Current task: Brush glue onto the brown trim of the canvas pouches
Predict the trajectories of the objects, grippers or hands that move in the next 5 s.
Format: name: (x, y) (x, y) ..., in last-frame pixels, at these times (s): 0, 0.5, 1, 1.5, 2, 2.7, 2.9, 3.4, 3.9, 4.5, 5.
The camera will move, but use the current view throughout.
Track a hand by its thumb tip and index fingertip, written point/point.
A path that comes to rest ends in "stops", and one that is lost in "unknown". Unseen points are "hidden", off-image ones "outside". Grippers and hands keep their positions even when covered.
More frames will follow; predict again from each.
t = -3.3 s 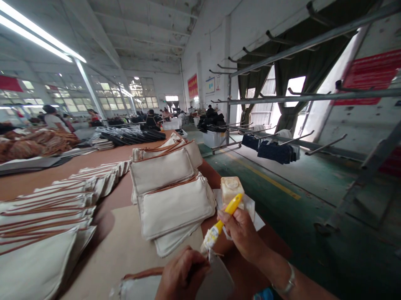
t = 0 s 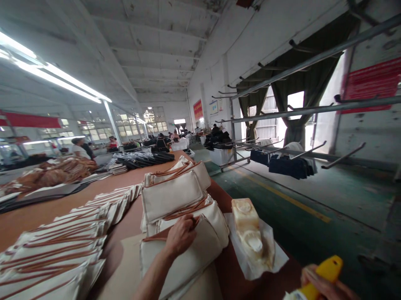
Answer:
yellow-handled glue brush: hidden (279, 234) (270, 248) (279, 241) (249, 238) (256, 256) (267, 267) (303, 246) (374, 237) (271, 261) (272, 267)
canvas pouch with brown trim: (180, 252) (183, 247) (186, 269) (186, 284) (187, 290) outside outside (179, 284) outside outside outside
left hand: (190, 231)/(193, 232) (199, 220)/(199, 220) (208, 245)/(211, 253) (212, 257)/(216, 263) (216, 269)/(219, 273) outside outside (205, 257)/(207, 266) (168, 296)/(176, 295) (187, 256)/(184, 265) (190, 258)/(187, 270)

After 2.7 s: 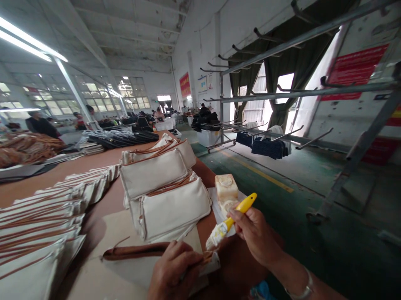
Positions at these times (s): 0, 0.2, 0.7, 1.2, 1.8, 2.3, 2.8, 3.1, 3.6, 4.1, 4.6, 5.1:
yellow-handled glue brush: (231, 221) (240, 228) (271, 209) (327, 198) (243, 224) (243, 228) (253, 227) (253, 229) (254, 228) (248, 230) (223, 220) (210, 226)
canvas pouch with brown trim: (160, 268) (158, 270) (157, 250) (176, 269) (175, 264) (177, 263) (177, 268) (181, 267) (183, 268) (185, 267) (185, 269) (185, 273)
left hand: (200, 264)/(205, 263) (199, 263)/(202, 265) (184, 226)/(185, 233) (143, 262)/(152, 261) (170, 226)/(167, 234) (173, 227)/(170, 238) (180, 231)/(180, 237) (183, 234)/(184, 240) (182, 242)/(184, 247) (183, 235)/(180, 242) (190, 233)/(189, 246) (192, 236)/(196, 248)
right hand: (233, 210)/(233, 218) (235, 212)/(237, 221) (273, 198)/(272, 206) (333, 191)/(338, 199) (245, 212)/(246, 220) (244, 215)/(247, 225) (255, 216)/(256, 224) (255, 217)/(258, 227) (256, 216)/(258, 225) (250, 218)/(251, 227) (224, 211)/(229, 223) (209, 218)/(209, 230)

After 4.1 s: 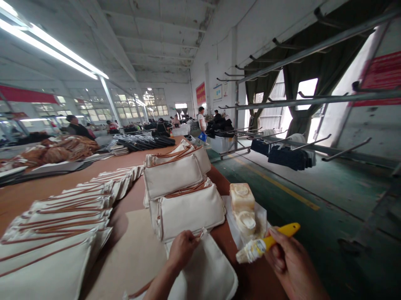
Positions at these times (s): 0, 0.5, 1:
yellow-handled glue brush: (268, 242) (240, 229) (226, 233)
left hand: (197, 239)/(195, 246) (205, 238)/(204, 251) (209, 241)/(211, 254)
right hand: (271, 230)/(272, 241) (241, 219)/(246, 233) (225, 224)/(225, 238)

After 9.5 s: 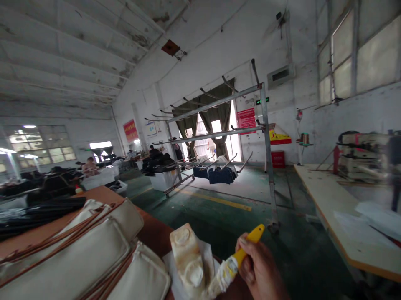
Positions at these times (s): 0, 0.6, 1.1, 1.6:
yellow-handled glue brush: (236, 261) (201, 259) (202, 273) (206, 270)
right hand: (244, 236)/(243, 252) (195, 261)/(198, 266) (201, 275)/(201, 279) (200, 273)/(200, 276)

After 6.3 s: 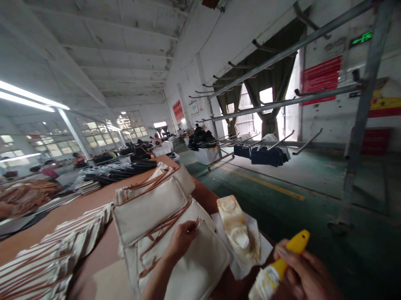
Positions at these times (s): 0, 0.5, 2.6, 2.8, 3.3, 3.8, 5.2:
yellow-handled glue brush: hidden (241, 257) (277, 254) (267, 267) (275, 271) (282, 267) (235, 268)
canvas pouch with brown trim: (191, 265) outside outside outside outside outside outside
left hand: (198, 232)/(199, 233) outside unknown

